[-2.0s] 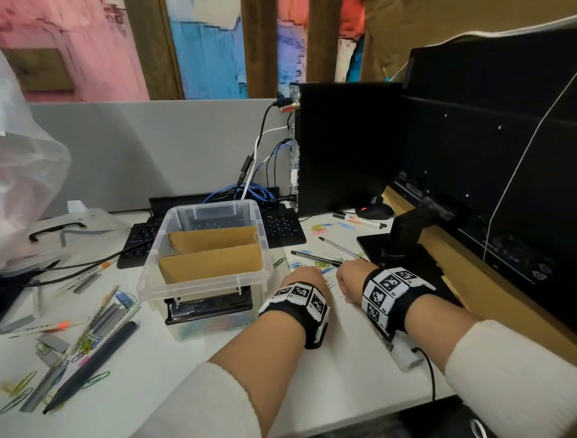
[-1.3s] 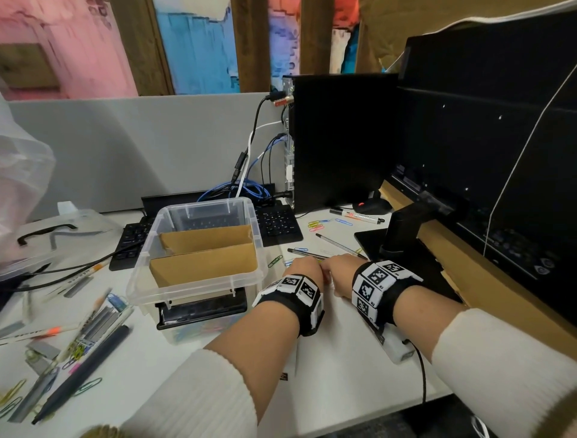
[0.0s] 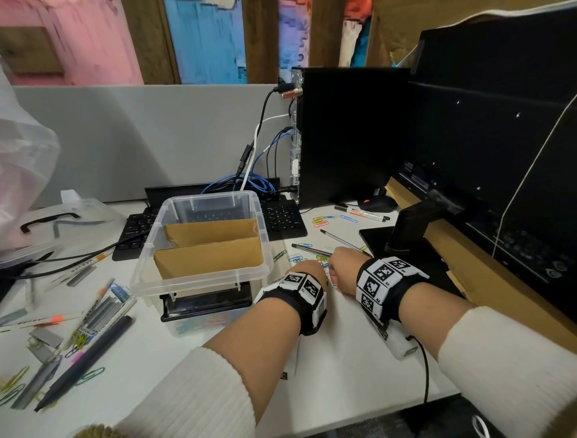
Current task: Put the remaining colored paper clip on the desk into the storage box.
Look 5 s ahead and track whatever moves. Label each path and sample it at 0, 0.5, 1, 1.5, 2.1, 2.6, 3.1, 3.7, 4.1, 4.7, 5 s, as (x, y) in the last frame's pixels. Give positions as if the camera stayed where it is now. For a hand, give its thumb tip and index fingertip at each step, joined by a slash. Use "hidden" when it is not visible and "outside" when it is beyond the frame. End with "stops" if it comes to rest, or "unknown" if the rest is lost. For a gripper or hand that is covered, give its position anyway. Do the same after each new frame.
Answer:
small bunch of white and pink paper clips: hidden hidden hidden hidden (343, 255) (242, 237) hidden hidden hidden hidden hidden
left hand: (316, 281)/(309, 274) (313, 278)/(307, 272) (313, 276)/(308, 269) (312, 278)/(309, 273) (327, 274)/(334, 267) (230, 233)/(234, 230) (245, 248)/(246, 244) (315, 290)/(314, 282) (311, 290)/(306, 284) (315, 291)/(307, 280) (317, 291)/(308, 282)
right hand: (341, 278)/(340, 280) (337, 271)/(331, 277) (346, 276)/(335, 278) (340, 278)/(340, 277) (347, 261)/(344, 263) (242, 251)/(246, 239) (260, 241)/(257, 235) (336, 290)/(332, 279) (335, 282)/(329, 278) (335, 283)/(335, 278) (338, 274)/(328, 273)

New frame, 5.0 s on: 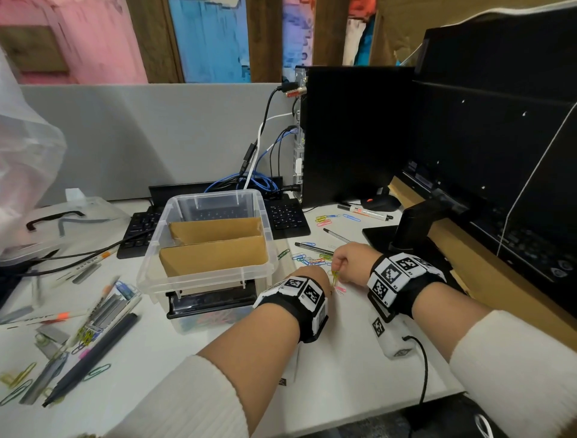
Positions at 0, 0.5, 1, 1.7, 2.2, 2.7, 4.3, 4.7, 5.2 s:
pile of colored paper clips: (313, 260) (313, 260) (313, 260) (313, 260) (313, 260) (299, 262) (299, 291) stops
bunch of green and yellow paper clips: (335, 277) (333, 265) (336, 261) (281, 224) hidden hidden hidden hidden hidden
left hand: (320, 290)/(312, 281) (318, 282)/(315, 274) (328, 274)/(328, 272) (266, 224)/(267, 227) (219, 250)/(220, 255) (260, 262)/(255, 270) stops
right hand: (341, 272)/(332, 272) (340, 267)/(341, 264) (344, 263)/(342, 264) (297, 217)/(301, 220) (256, 240)/(253, 243) (306, 266)/(302, 259) (296, 247)/(286, 242) unknown

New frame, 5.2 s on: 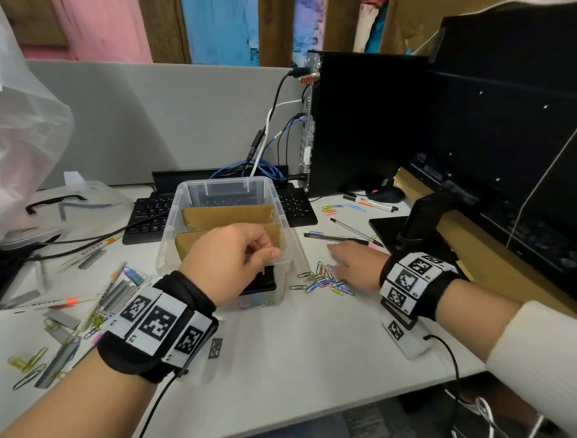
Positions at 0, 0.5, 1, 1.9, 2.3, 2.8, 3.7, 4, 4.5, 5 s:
pile of colored paper clips: (323, 281) (297, 292) (312, 323) (307, 328) (313, 327) (317, 332) stops
bunch of blue paper clips: hidden hidden hidden hidden (317, 311) (317, 314) (321, 305) (323, 279) (259, 241) hidden
bunch of green paper clips: hidden hidden hidden hidden hidden (297, 331) (293, 330) (309, 327) hidden hidden
left hand: (281, 249)/(272, 258) (281, 248)/(271, 257) (297, 258)/(293, 260) (300, 335)/(298, 312) (294, 325)/(293, 311) (282, 324)/(284, 319) (288, 327)/(288, 318) (304, 319)/(303, 322) (247, 239)/(242, 240) (310, 304)/(315, 302)
right hand: (331, 267)/(328, 246) (309, 303)/(281, 286) (350, 295)/(344, 293) (322, 314)/(294, 300) (321, 322)/(317, 306) (327, 304)/(323, 308) (330, 305)/(325, 303) (330, 280)/(323, 280) (268, 232)/(263, 224) (334, 303)/(330, 298)

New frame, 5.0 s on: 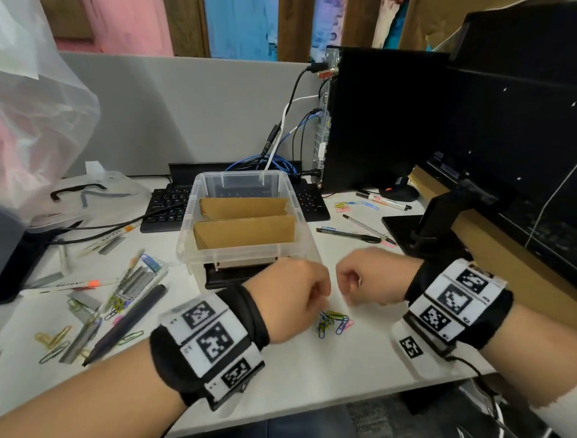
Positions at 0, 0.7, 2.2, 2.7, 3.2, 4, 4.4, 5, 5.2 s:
small bunch of yellow and green paper clips: hidden hidden (333, 314) (333, 317) (333, 318) (282, 234) hidden hidden hidden
left hand: (324, 295)/(329, 293) (316, 317)/(315, 306) (303, 319)/(307, 309) (299, 316)/(307, 308) (298, 317)/(305, 309) (244, 227)/(251, 227) (311, 252)/(316, 254) (306, 318)/(307, 311) (303, 319)/(304, 311)
right hand: (347, 297)/(343, 291) (339, 322)/(343, 313) (346, 312)/(340, 310) (346, 307)/(341, 309) (346, 312)/(340, 312) (281, 231)/(283, 221) (313, 232)/(311, 229) (342, 332)/(335, 318) (341, 332)/(333, 322)

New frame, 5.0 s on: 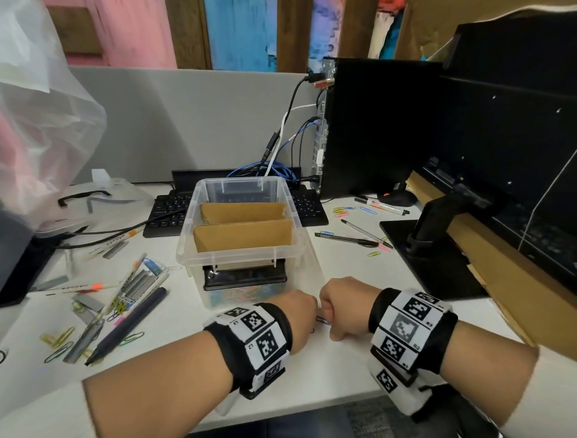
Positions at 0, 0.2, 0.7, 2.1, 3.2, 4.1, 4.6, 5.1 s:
pile of colored paper clips: (321, 320) (319, 318) hidden (291, 321) hidden (281, 329) (245, 220) hidden
green paper clip: (307, 303) (307, 303) (307, 303) (307, 303) (311, 311) (317, 310) (282, 212) hidden
left hand: (302, 320)/(304, 313) (300, 321)/(301, 313) (303, 306)/(306, 289) (283, 316)/(280, 311) (260, 309)/(269, 305) (274, 323)/(266, 318) (250, 222)/(251, 215) (240, 229)/(232, 239)
right hand: (338, 334)/(331, 320) (337, 334)/(329, 324) (330, 315)/(324, 310) (369, 267)/(371, 262) (317, 300)/(302, 304) (324, 305)/(323, 305) (281, 220)/(285, 217) (271, 235)/(272, 236)

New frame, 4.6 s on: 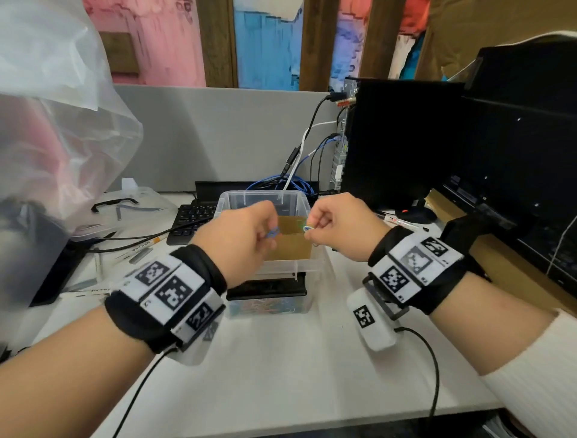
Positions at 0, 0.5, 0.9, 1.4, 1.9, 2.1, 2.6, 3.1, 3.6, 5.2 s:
black pen: (363, 254) (363, 254) (363, 254) (354, 259) (368, 229) (365, 227) (299, 134) (264, 149) (281, 144) (259, 246)
clear pen with black tip: (385, 249) (385, 249) (385, 249) (385, 249) (365, 237) (364, 234) (292, 153) (251, 161) (263, 203) (257, 248)
left hand: (274, 236)/(275, 229) (263, 241)/(255, 251) (273, 235)/(256, 257) (271, 234)/(259, 255) (271, 236)/(256, 258) (271, 237)/(256, 258) (255, 175)/(250, 182) (251, 187)/(250, 191) (257, 217)/(263, 209) (228, 217)/(226, 211)
right hand: (303, 234)/(307, 231) (292, 248)/(293, 249) (370, 245)/(366, 244) (369, 261)/(370, 260) (380, 246)/(383, 240) (376, 241)/(380, 239) (301, 164)/(297, 156) (258, 158)/(256, 169) (285, 154)/(287, 164) (282, 237)/(278, 245)

